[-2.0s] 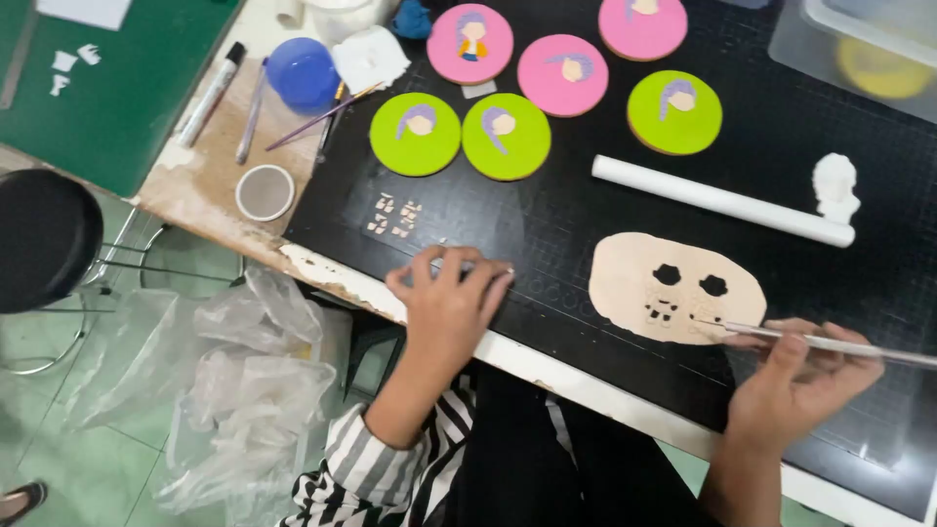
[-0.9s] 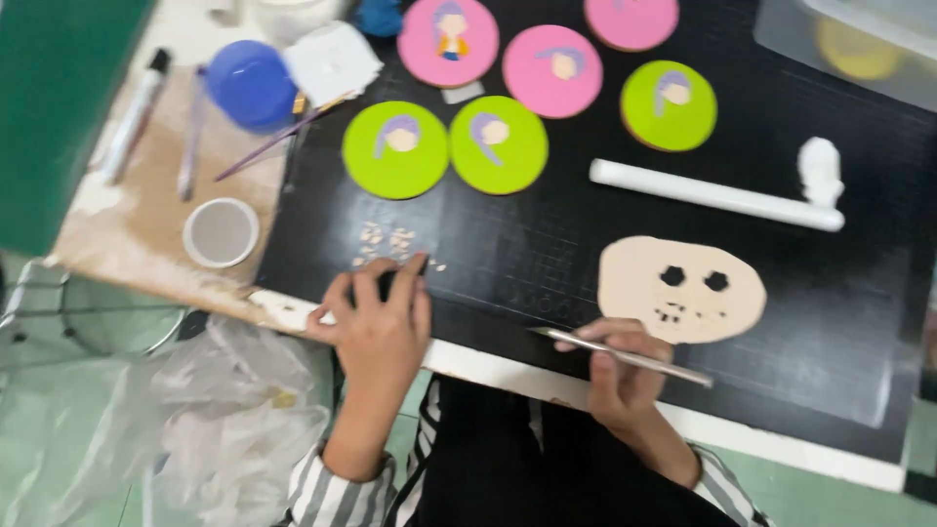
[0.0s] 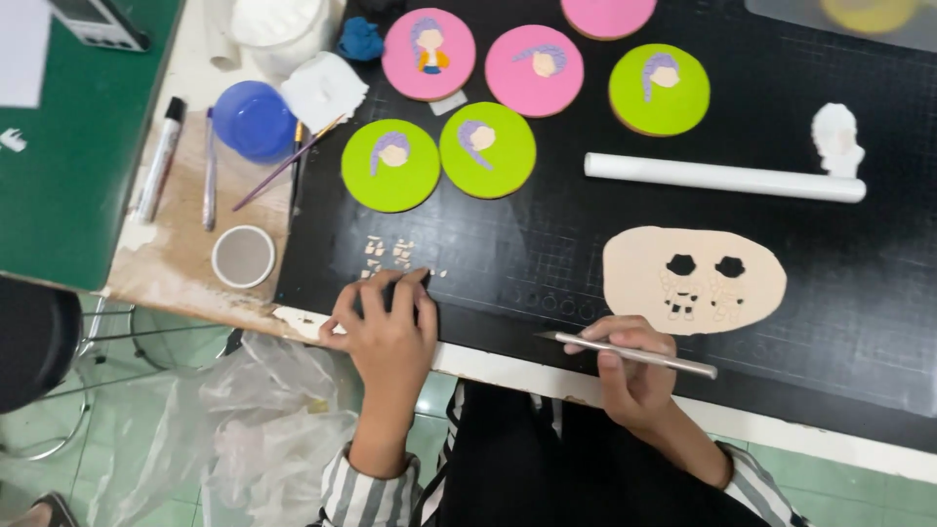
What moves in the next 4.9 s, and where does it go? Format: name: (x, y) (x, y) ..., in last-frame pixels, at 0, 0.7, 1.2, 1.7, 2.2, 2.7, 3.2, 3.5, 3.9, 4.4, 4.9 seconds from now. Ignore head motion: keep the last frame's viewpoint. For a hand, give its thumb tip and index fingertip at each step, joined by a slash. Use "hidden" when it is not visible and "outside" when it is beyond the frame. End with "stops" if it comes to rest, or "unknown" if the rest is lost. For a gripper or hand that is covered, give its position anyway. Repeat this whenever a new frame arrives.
silver craft knife: (627, 353) (625, 346) (624, 342) (624, 342) (623, 341) (515, 300) (511, 299) (514, 300) (509, 308) stops
tiny beige fondant piece: (442, 272) (442, 272) (442, 272) (442, 272) (442, 272) (442, 272) (442, 272) (431, 278) (421, 282) stops
left hand: (413, 289)/(417, 288) (403, 291)/(416, 280) (397, 290)/(410, 279) (401, 290)/(416, 277) (397, 287)/(410, 278) (407, 302)/(426, 289) (411, 305)/(424, 285) (411, 304)/(425, 288) (406, 306)/(417, 301) stops
right hand: (605, 350)/(609, 338) (603, 343)/(612, 333) (603, 340)/(612, 330) (602, 340)/(611, 330) (603, 340)/(611, 328) (499, 294)/(508, 295) (495, 290)/(509, 295) (498, 293)/(509, 296) (493, 299)/(505, 294) stops

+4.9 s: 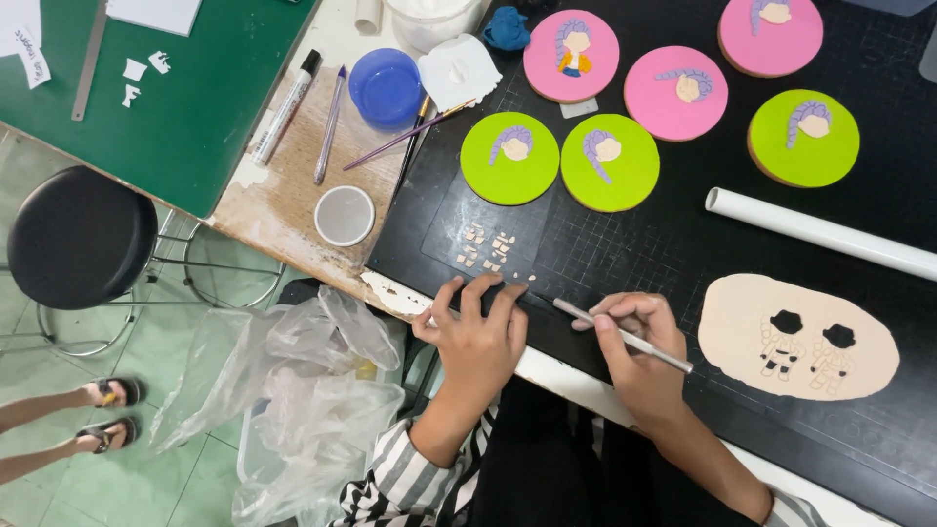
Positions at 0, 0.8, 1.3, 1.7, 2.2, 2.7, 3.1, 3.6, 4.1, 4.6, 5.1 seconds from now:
silver craft knife: (615, 331) (615, 322) (618, 322) (613, 325) (612, 327) (744, 404) (932, 460) outside outside outside outside
left hand: (502, 301)/(518, 292) (507, 298)/(520, 284) (504, 293)/(515, 283) (502, 296)/(515, 284) (499, 296)/(515, 290) (658, 390)/(659, 378) (792, 420)/(790, 413) (836, 439)/(831, 417) (837, 430)/(845, 389) stops
right hand: (598, 316)/(612, 314) (604, 311)/(617, 305) (607, 309)/(619, 301) (600, 313)/(613, 306) (602, 313)/(608, 308) (748, 392)/(733, 389) (899, 451)/(914, 454) (886, 387)/(917, 400) (913, 379)/outside (908, 375)/(927, 358) (907, 373)/(926, 354)

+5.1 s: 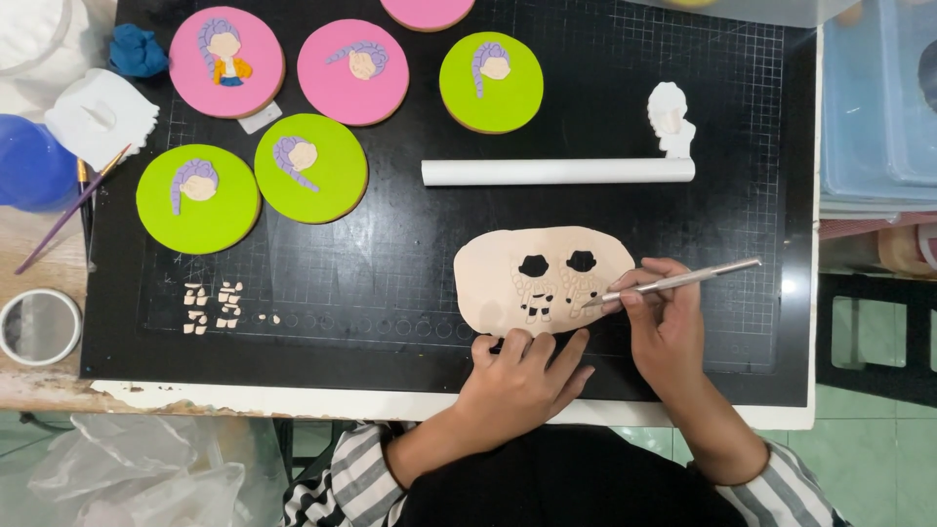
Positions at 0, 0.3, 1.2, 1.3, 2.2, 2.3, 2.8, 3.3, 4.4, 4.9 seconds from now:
silver craft knife: (672, 283) (677, 283) (666, 364) (665, 363) (667, 357) (669, 357) (712, 313) (643, 266) (629, 256) (634, 252)
right hand: (628, 293)/(643, 268) (632, 294)/(649, 268) (613, 337)/(640, 344) (612, 338)/(639, 344) (616, 331)/(644, 343) (619, 330)/(647, 339) (659, 302)/(681, 283) (606, 287)/(637, 231) (599, 278)/(626, 222) (602, 273)/(631, 217)

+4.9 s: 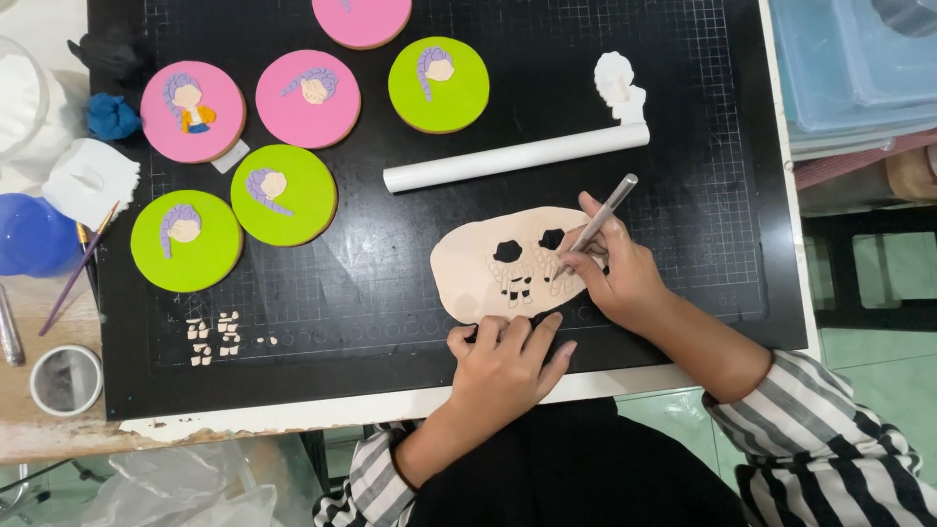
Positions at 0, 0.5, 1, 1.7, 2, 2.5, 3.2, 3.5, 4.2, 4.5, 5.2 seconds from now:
silver craft knife: (594, 227) (604, 239) (638, 271) (641, 273) (645, 274) (647, 270) (647, 268) (658, 268) (647, 250) (613, 261) (326, 380)
left hand: (566, 349)/(551, 320) (569, 342)/(548, 317) (571, 342)/(551, 318) (570, 339)/(549, 316) (570, 340)/(550, 316) (571, 341)/(551, 317) (547, 299)/(547, 286) (547, 298)/(545, 293) (242, 385)/(233, 385) (237, 374)/(223, 369) (241, 377)/(221, 383)
right hand: (568, 253)/(585, 194) (571, 262)/(582, 241) (586, 271)/(611, 271) (592, 270)/(614, 269) (596, 269)/(616, 268) (596, 267)/(618, 266) (598, 263)/(617, 262) (605, 265)/(625, 261) (652, 233)/(640, 241) (604, 243)/(613, 241) (282, 369)/(275, 358)

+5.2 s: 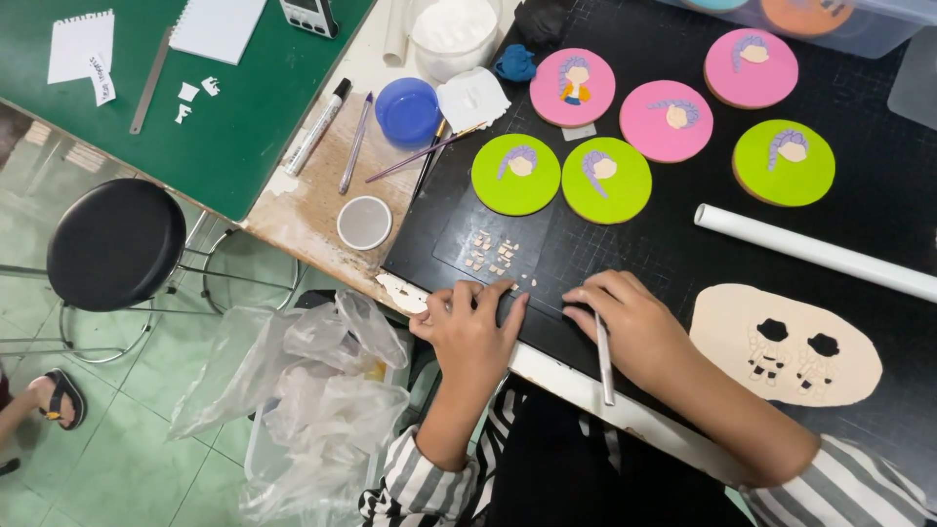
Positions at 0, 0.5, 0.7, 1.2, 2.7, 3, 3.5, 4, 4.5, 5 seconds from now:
silver craft knife: (602, 337) (568, 317) (566, 321) (569, 319) (552, 307) (549, 304) (551, 307) (548, 309) (547, 306) (552, 300)
right hand: (570, 306)/(567, 295) (549, 293)/(551, 286) (549, 291)/(553, 285) (560, 293)/(556, 281) (535, 280)/(539, 272) (528, 274)/(535, 270) (531, 275)/(534, 272) (524, 276)/(529, 277) (523, 274)/(528, 277) (528, 273)/(536, 277)

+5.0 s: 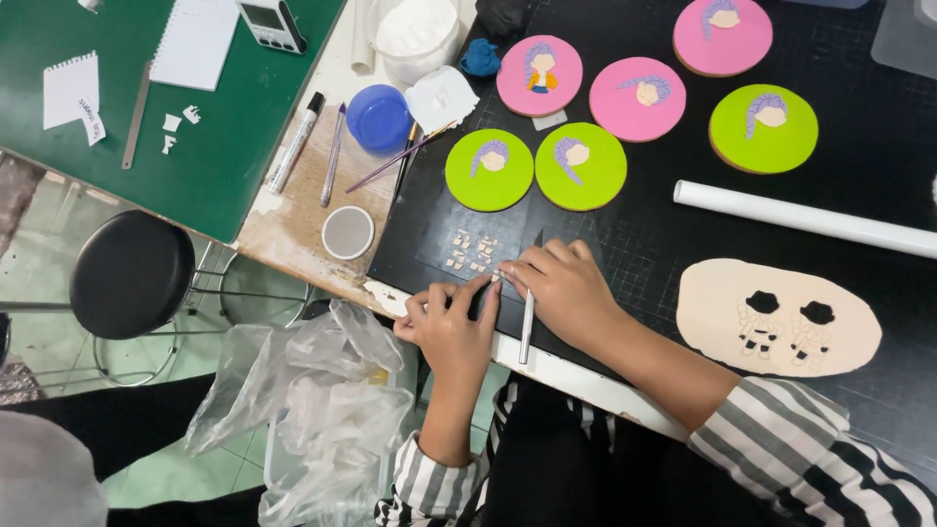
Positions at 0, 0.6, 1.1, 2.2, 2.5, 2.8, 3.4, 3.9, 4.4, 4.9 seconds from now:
silver craft knife: (530, 299) (638, 343) outside outside outside outside outside outside outside outside
left hand: (490, 286)/(485, 285) (485, 301)/(482, 292) (801, 422)/(816, 401) (814, 409)/(824, 375) stops
right hand: (503, 274)/(513, 276) (596, 319)/(592, 307) (929, 373)/outside (874, 381)/(922, 404) (875, 383)/(922, 404) (877, 384)/(923, 404) (891, 381)/outside (893, 371)/outside (894, 362)/outside (891, 360)/outside

